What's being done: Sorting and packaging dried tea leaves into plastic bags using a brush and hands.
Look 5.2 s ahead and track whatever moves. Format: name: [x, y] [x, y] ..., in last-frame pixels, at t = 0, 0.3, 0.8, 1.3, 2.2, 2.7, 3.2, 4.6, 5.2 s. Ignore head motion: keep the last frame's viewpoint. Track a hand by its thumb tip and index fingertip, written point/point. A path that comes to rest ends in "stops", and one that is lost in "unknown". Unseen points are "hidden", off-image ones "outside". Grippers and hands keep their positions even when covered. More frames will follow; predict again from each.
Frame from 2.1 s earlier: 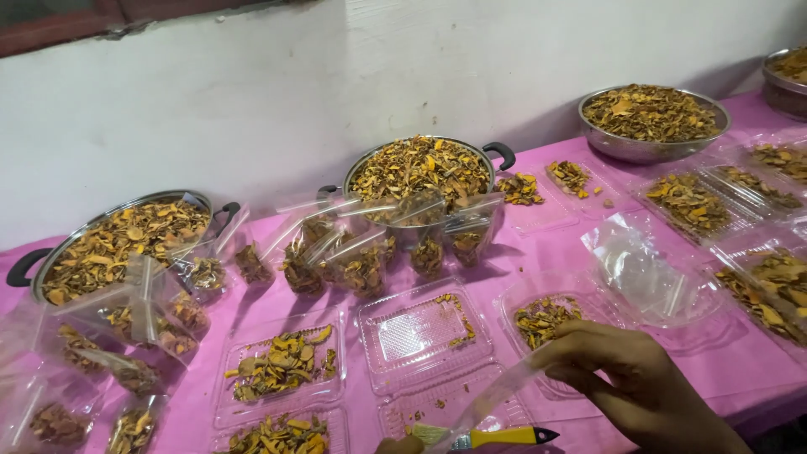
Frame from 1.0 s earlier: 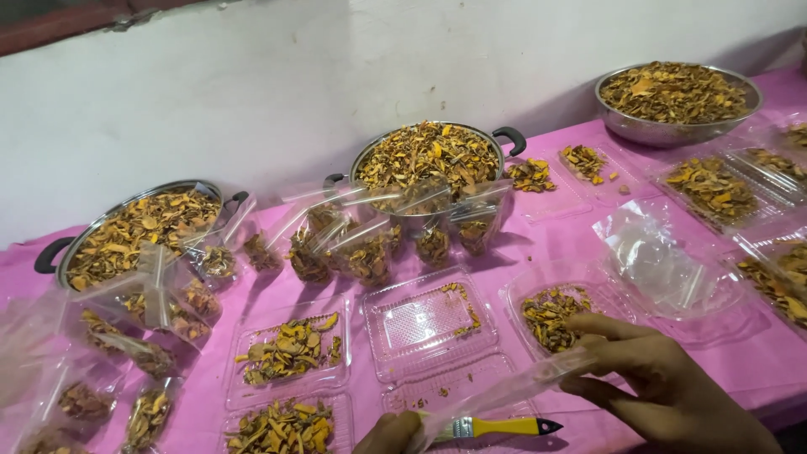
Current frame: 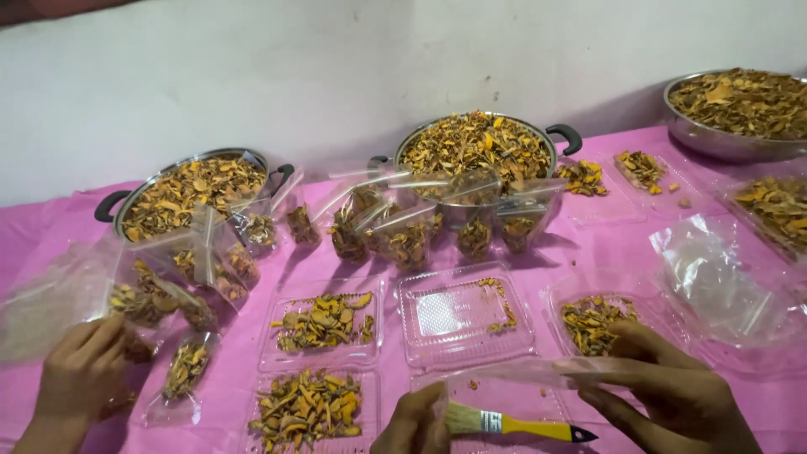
clear plastic zip bag: [523, 373] [522, 378] [528, 388] [535, 389] [554, 399] [534, 390] [538, 382] [550, 404] [530, 396]
left hand: [450, 423]/[447, 389] [445, 405]/[437, 415] [449, 424]/[435, 431] [442, 439]/[418, 435] [470, 448]/[451, 410] [424, 417]/[417, 403] [423, 428]/[446, 417] [431, 416]/[449, 412] [437, 426]/[456, 418]
right hand: [589, 403]/[585, 366] [588, 404]/[582, 370] [582, 407]/[576, 371] [594, 407]/[581, 355] [648, 385]/[635, 343] [635, 393]/[573, 372] [624, 421]/[592, 407] [608, 403]/[604, 372] [606, 418]/[576, 384]

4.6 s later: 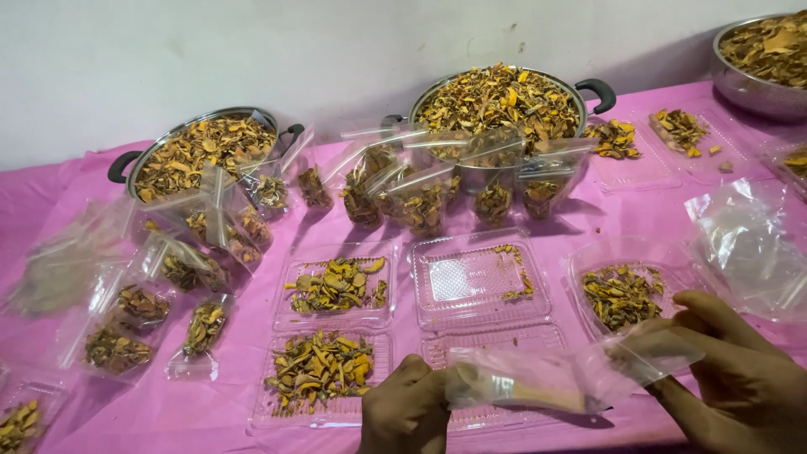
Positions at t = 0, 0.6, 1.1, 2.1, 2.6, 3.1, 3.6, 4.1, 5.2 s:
clear plastic zip bag: [567, 372] [547, 364] [552, 375] [628, 360] [609, 298] [648, 299] [618, 274] [597, 285] [597, 273]
bunch of dried yellow-brown tea leaves: [622, 295] [622, 295] [622, 295] [622, 295] [622, 295] [622, 295] [622, 295] [630, 312] [650, 283]
left hand: [443, 380]/[461, 377] [449, 389]/[468, 382] [459, 390]/[457, 383] [667, 434]/[659, 361] [634, 324]/[610, 279] [678, 348]/[633, 257] [624, 310]/[596, 262] [597, 307]/[565, 284] [603, 304]/[572, 276]
right hand: [630, 373]/[628, 342] [627, 388]/[597, 353] [633, 405]/[651, 421] [656, 371]/[585, 367] [672, 328]/[643, 279] [669, 326]/[634, 299] [692, 311]/[658, 266] [634, 331]/[602, 288] [643, 288]/[631, 289]

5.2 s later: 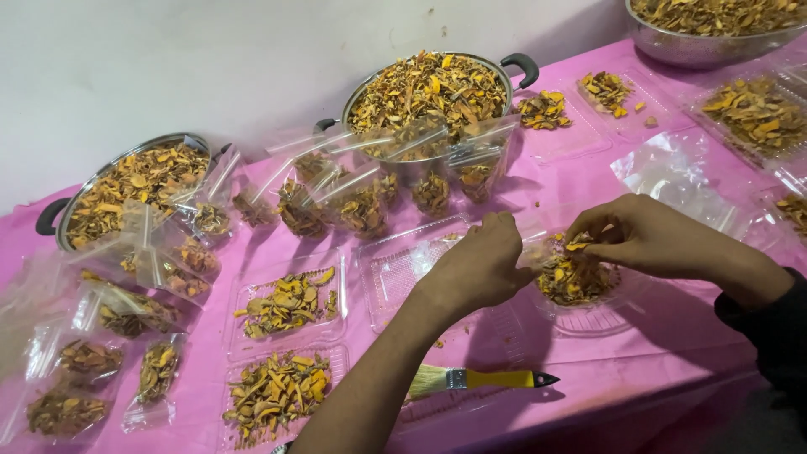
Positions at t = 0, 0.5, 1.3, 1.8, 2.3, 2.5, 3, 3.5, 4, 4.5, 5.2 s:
clear plastic zip bag: [530, 245] [546, 230] [553, 226] [538, 222] [525, 231] [521, 225] [522, 226] [542, 225] [527, 216] [523, 239] [520, 232]
bunch of dried yellow-brown tea leaves: [580, 246] [608, 187] [570, 215] [570, 271] [550, 270] [552, 271] [571, 246] [555, 221] [564, 267] [553, 264] [561, 259]
left hand: [537, 274]/[508, 251] [564, 260]/[525, 245] [577, 251]/[539, 230] [554, 261]/[522, 219] [529, 266]/[509, 232] [529, 264]/[504, 225] [535, 262]/[505, 226] [533, 251]/[523, 231] [528, 259]/[509, 226] [521, 265]/[503, 242] [521, 270]/[499, 235]
right hand: [574, 252]/[564, 254] [601, 193]/[591, 196] [571, 224]/[544, 214] [600, 202]/[571, 196] [549, 293]/[528, 262] [556, 279]/[544, 275] [574, 248]/[557, 245] [545, 224]/[546, 224] [570, 224]/[553, 212] [544, 291]/[535, 264] [546, 268]/[533, 260]

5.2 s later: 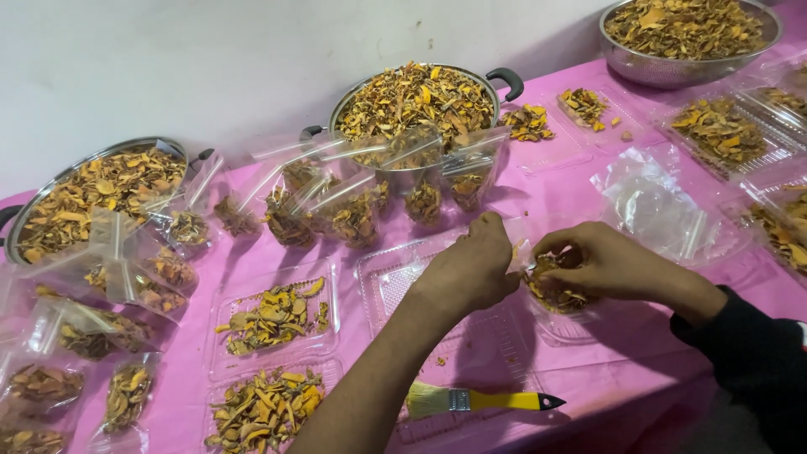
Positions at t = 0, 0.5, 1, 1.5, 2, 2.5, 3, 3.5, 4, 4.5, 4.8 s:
clear plastic zip bag: [517, 242] [529, 241] [540, 237] [541, 238] [541, 236] [529, 227] [521, 256] [486, 260] [476, 261] [470, 264] [477, 266]
bunch of dried yellow-brown tea leaves: [556, 269] [571, 224] [560, 225] [546, 231] [546, 229] [563, 284] stops
left hand: [519, 281]/[495, 245] [533, 277]/[510, 246] [557, 269]/[525, 238] [547, 265]/[520, 235] [553, 263]/[518, 232] [553, 252]/[552, 219] [523, 284]/[502, 244] [514, 271]/[497, 237] [516, 270]/[507, 248] [501, 266]/[500, 245] [517, 275]/[515, 261]
right hand: [542, 278]/[529, 271] [566, 239]/[550, 222] [553, 237]/[558, 220] [567, 229]/[549, 219] [560, 222]/[552, 205] [564, 252]/[521, 234] [572, 249]/[560, 239] [555, 267]/[534, 252] [582, 274]/[580, 270] [569, 280]/[559, 270] [599, 289]/[585, 285]

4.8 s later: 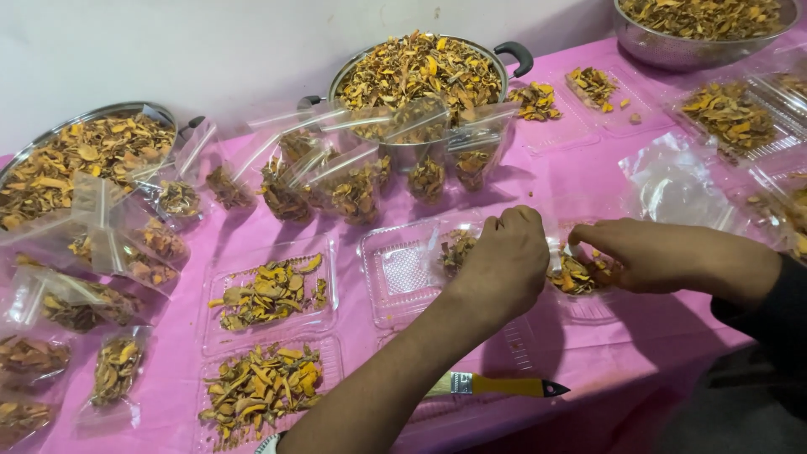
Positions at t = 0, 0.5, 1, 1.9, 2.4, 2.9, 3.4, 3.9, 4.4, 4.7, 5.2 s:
clear plastic zip bag: [482, 247] [486, 253] [487, 249] [507, 210] [529, 216] [540, 217] [497, 227] [493, 228] [491, 231] stops
bunch of dried yellow-brown tea leaves: [577, 271] [570, 267] [564, 268] [559, 252] [602, 201] [563, 200] [571, 267] [561, 263] [559, 263] [554, 255] [561, 260]
left hand: [523, 257]/[521, 242] [520, 261]/[506, 240] [528, 264]/[504, 238] [510, 230]/[496, 210] [528, 239]/[516, 217] [556, 239]/[530, 213] [514, 247]/[520, 232] [525, 248]/[519, 232] [512, 254]/[515, 237] [522, 252]/[516, 236] [516, 254]/[514, 232]
right hand: [605, 273]/[590, 269] [575, 272]/[547, 250] [556, 284]/[533, 256] [554, 251]/[540, 250] [599, 215]/[582, 211] [561, 212]/[551, 212] [601, 229]/[565, 207] [563, 269]/[539, 263] [561, 276]/[536, 261] [541, 274]/[551, 266] [559, 246]/[545, 229]

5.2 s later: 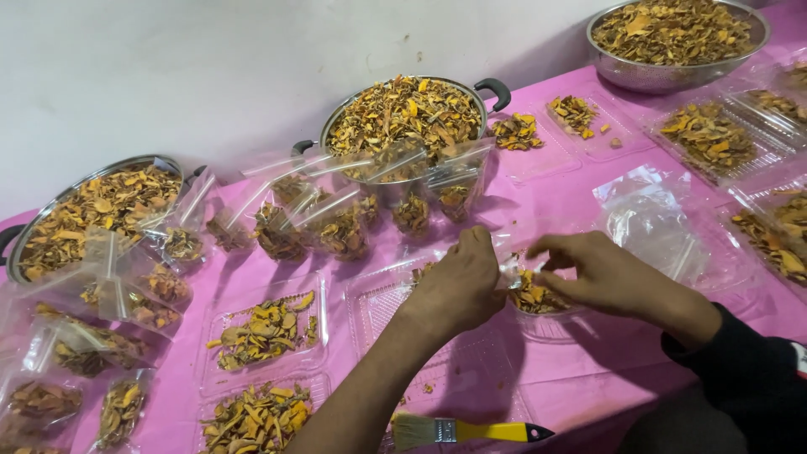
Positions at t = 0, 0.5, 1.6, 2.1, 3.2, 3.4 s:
clear plastic zip bag: [469, 267] [473, 256] [462, 272] [461, 268] [488, 253] [489, 251]
bunch of dried yellow-brown tea leaves: [536, 291] [535, 243] [531, 285] [533, 279] [544, 234] [513, 243]
left hand: [493, 286]/[490, 265] [511, 297]/[486, 252] [505, 297]/[483, 262] [503, 294]/[482, 263] [503, 291]/[480, 254] [505, 283]/[482, 251]
right hand: [535, 277]/[521, 260] [531, 249]/[523, 247] [521, 303]/[513, 292] [515, 305]/[495, 282] [528, 251]/[517, 245] [507, 257]/[490, 242]

